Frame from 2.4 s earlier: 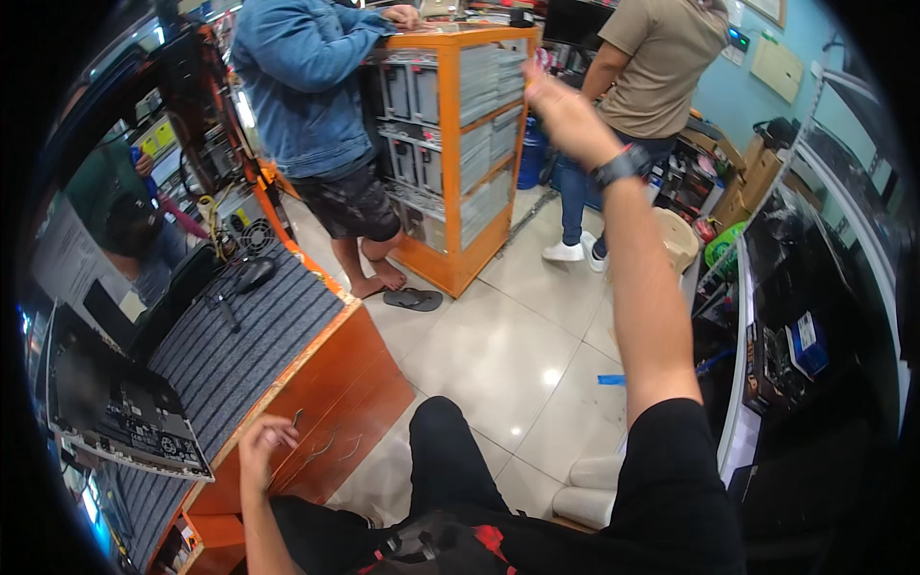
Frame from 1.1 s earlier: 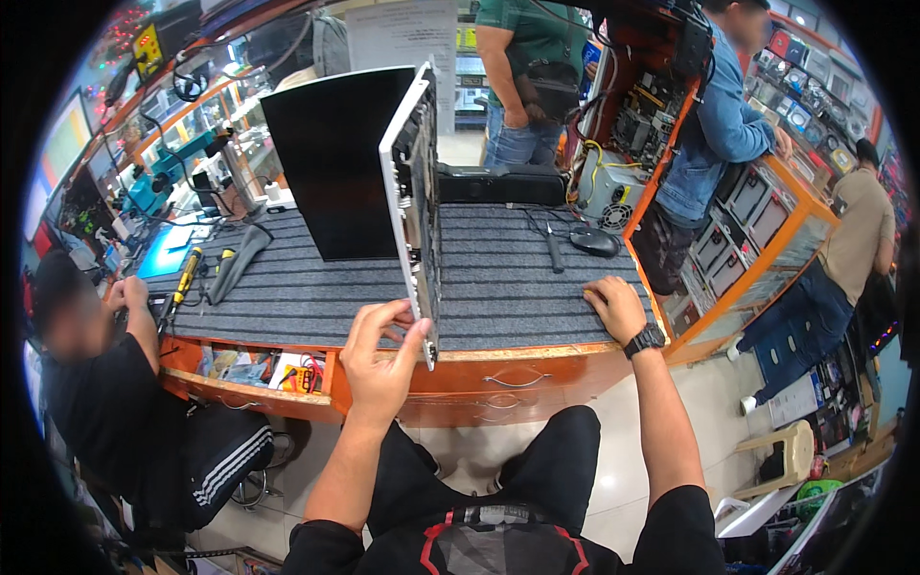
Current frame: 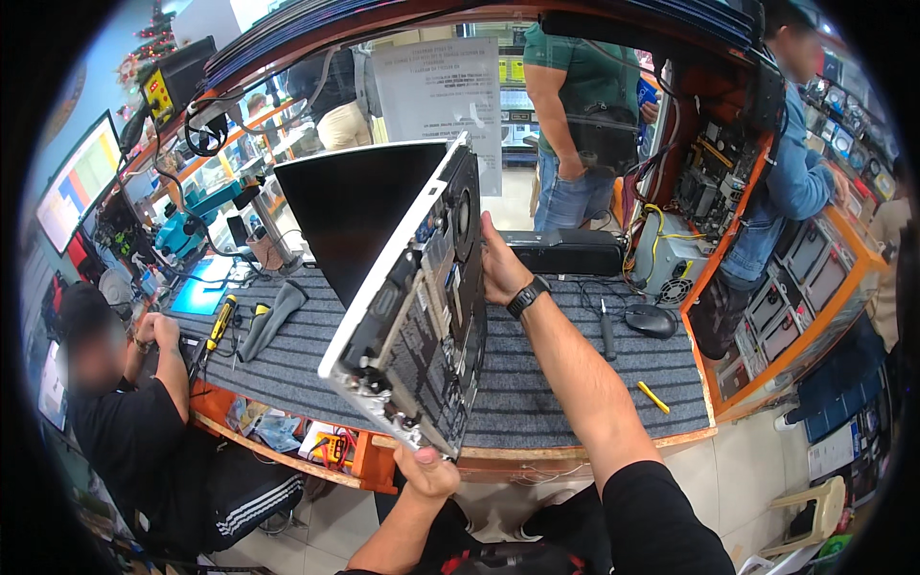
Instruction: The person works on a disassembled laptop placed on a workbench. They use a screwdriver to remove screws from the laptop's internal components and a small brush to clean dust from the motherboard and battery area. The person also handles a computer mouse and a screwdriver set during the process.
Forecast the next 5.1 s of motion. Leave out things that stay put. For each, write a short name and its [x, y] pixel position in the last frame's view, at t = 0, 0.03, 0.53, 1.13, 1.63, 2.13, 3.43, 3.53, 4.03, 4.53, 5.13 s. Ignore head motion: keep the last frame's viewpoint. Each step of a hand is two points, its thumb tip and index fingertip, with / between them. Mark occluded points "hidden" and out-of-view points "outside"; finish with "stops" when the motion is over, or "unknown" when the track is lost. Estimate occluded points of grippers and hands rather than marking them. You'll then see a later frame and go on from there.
white laptop with exposed internals: [420, 295] [414, 294] [390, 300] [468, 377] [478, 412] [490, 418] [459, 411] [455, 407] [461, 392] [478, 380] [474, 376]
left hand: [432, 453]/[413, 427] [430, 455]/[404, 434] [278, 442]/[300, 393] [334, 331]/[374, 327] [385, 329]/[409, 329] [404, 353]/[403, 325] [388, 457]/[402, 454] [400, 463]/[412, 461] [425, 459]/[431, 445] [460, 443]/[471, 447] [466, 447]/[476, 451]
right hand: [481, 211]/[430, 230] [482, 214]/[432, 229] [571, 259]/[489, 266] [633, 355]/[552, 340] [623, 409]/[564, 385] [616, 417]/[557, 395] [496, 275]/[489, 322] [471, 273]/[469, 331] [406, 273]/[428, 296] [413, 289]/[446, 280] [592, 331]/[604, 308]

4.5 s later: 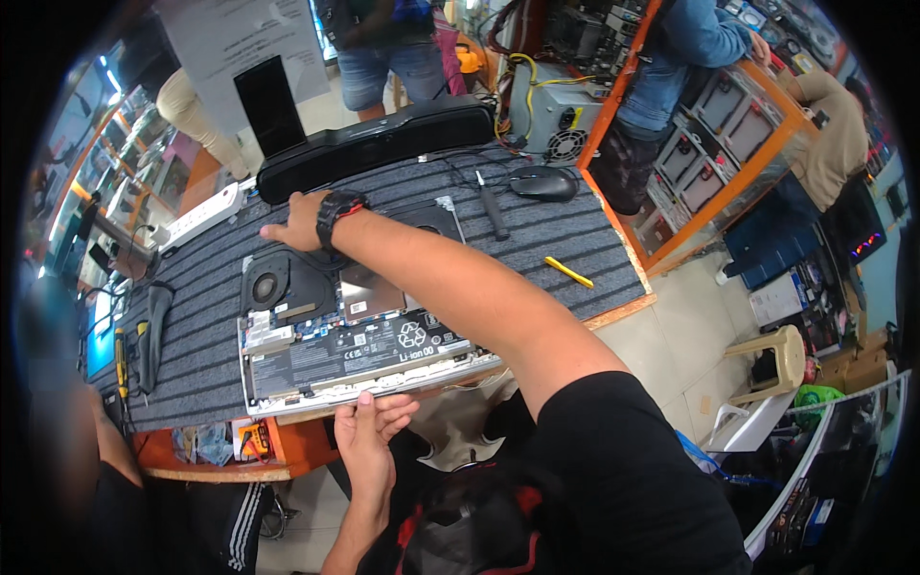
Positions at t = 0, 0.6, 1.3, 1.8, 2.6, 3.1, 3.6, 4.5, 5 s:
white laptop with exposed internals: [359, 309] [347, 310] [364, 302] [378, 294] stops
yellow pry tool: [569, 272] hidden hidden [547, 264] [400, 185] [388, 191] stops
black-handled screwdriver: [492, 207] [484, 200] [517, 267] [572, 271] [397, 167] [385, 185] stops
left hand: [361, 391]/[376, 389] [367, 395]/[383, 392] [277, 361]/[268, 353] [264, 360]/[268, 347] [274, 367]/[271, 343] [251, 347]/[248, 329] [234, 305]/[235, 293] [232, 310]/[237, 302] [245, 325]/[243, 309]
right hand: [262, 233]/[300, 206] [478, 213]/[487, 183] [523, 292]/[518, 263] [560, 279]/[573, 269] [397, 177]/[393, 162] [386, 282]/[386, 273] [368, 310]/[376, 304] [379, 301]/[380, 295] [390, 297]/[395, 290]

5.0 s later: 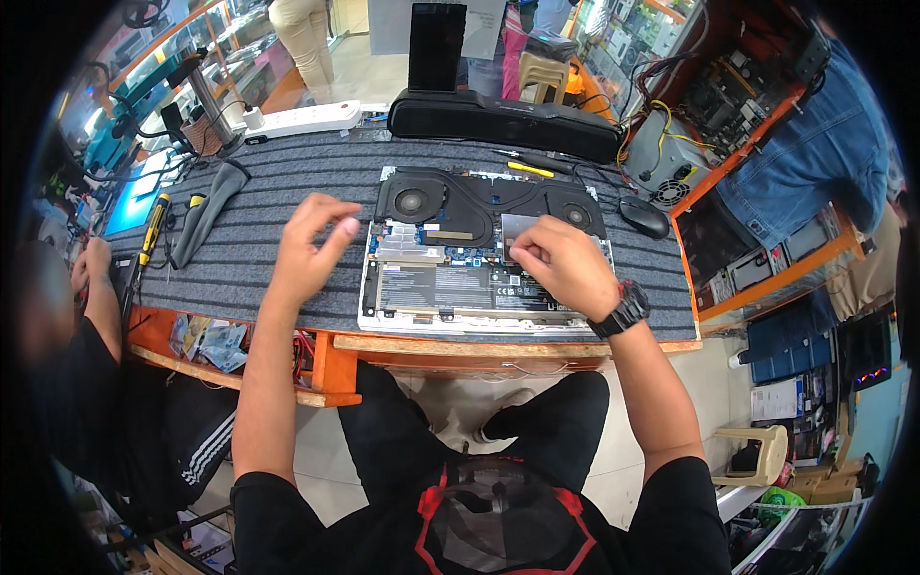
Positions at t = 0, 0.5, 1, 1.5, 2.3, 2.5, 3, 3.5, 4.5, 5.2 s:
black-handled screwdriver: [543, 162] [543, 162] [543, 162] [543, 162] [543, 162] [543, 162] [531, 158] [581, 137] [636, 288] [643, 292]
left hand: [356, 228]/[356, 212] [468, 328]/[464, 241] [381, 242]/[375, 209] [479, 343]/[472, 259] [471, 332]/[466, 269] [456, 329]/[457, 279] [367, 193]/[365, 177] [338, 187]/[343, 189] [326, 178]/[336, 183] unknown
right hand: [519, 257]/[523, 253] [495, 263]/[502, 259] [504, 260]/[514, 257] [513, 267]/[513, 260] [510, 261]/[516, 255] [562, 259]/[564, 253] [544, 164]/[546, 154] [590, 149]/[594, 139] [625, 295]/[652, 254] [612, 299]/[655, 264]

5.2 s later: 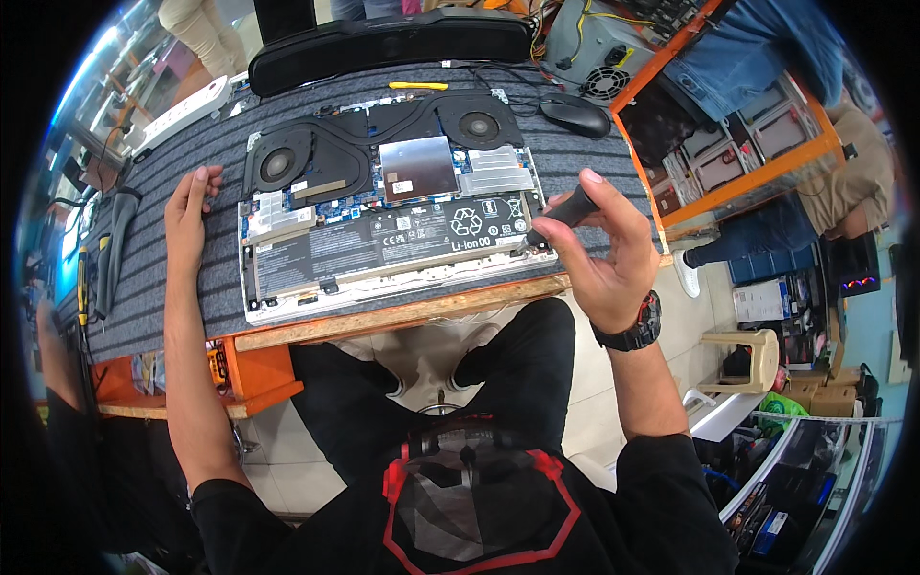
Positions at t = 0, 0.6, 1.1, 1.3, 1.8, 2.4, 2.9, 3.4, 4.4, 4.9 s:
black-handled screwdriver: [568, 211] [556, 218] [562, 211] [565, 223] [670, 219] [553, 308] [468, 341] [636, 237] [609, 200] [615, 191]
right hand: [534, 224]/[583, 168] [551, 232]/[553, 174] [535, 214]/[573, 190] [535, 233]/[557, 206] [614, 227]/[619, 202] [556, 300]/[540, 290] [500, 344]/[450, 329] [637, 255]/[622, 228] [616, 208]/[613, 194] [600, 208]/[609, 188]

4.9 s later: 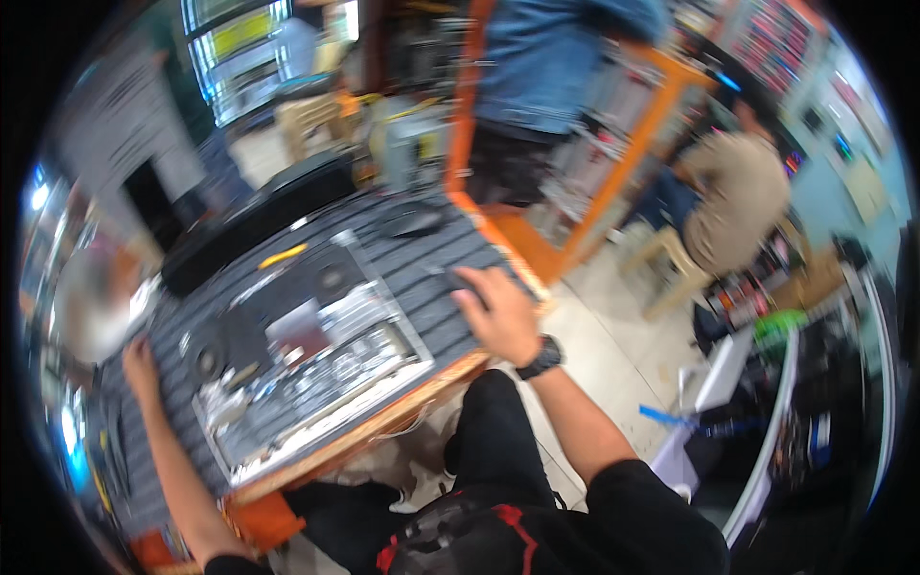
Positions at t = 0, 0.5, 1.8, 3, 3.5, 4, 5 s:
black-handled screwdriver: [460, 282] [470, 287] [479, 306] [452, 286] [449, 284] hidden hidden
left hand: [145, 342]/[142, 336] [104, 349]/[99, 336] [273, 553]/[328, 548] [312, 536]/[337, 516] outside/[359, 553] outside/[356, 549] outside
right hand: [463, 296]/[465, 274] [455, 299]/[462, 270] [503, 433]/[497, 442] [451, 300]/[455, 270] [446, 297]/[448, 272] [464, 280]/[477, 244] unknown

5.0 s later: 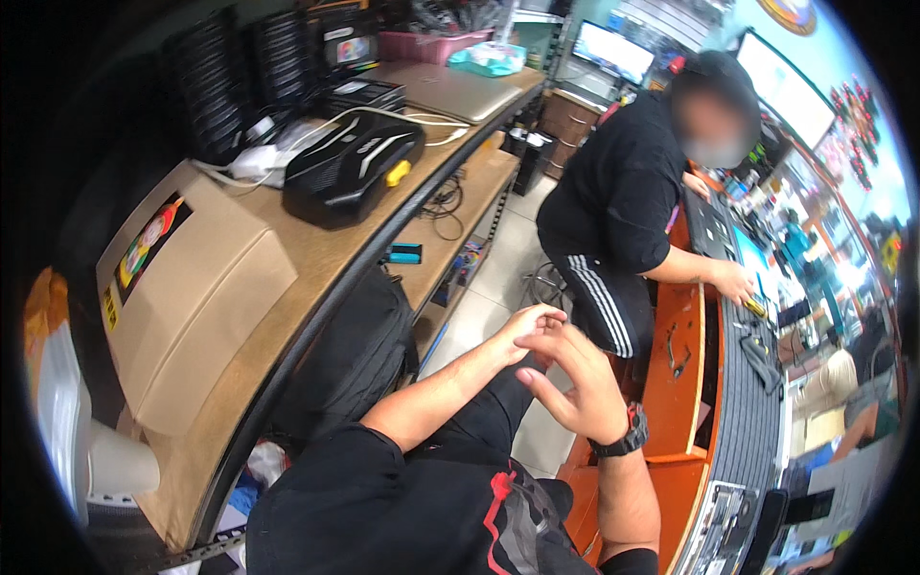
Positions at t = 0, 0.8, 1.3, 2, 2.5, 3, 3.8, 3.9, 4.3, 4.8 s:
black-handled screwdriver: hidden hidden hidden hidden outside outside outside outside outside [768, 562]
black and yellow screwdriver set case: [354, 170] [346, 167] [337, 204] [578, 383] [655, 471] [737, 407] [744, 427] [741, 424] [740, 424] [741, 431]
left hand: [549, 308]/[559, 317] [508, 243]/[516, 248] [482, 235]/[497, 232] [573, 301]/[587, 349] [652, 458]/[664, 437] [705, 414]/[749, 379] [769, 370]/[751, 381] [764, 369]/[753, 366] [767, 409]/[768, 399] [769, 398]/[776, 394]
right hand: [524, 373]/[524, 342] [325, 246]/[358, 140] [375, 276]/[346, 182] [601, 417]/[605, 389] [661, 501]/[656, 483] [729, 432]/[725, 428] outside outside outside outside

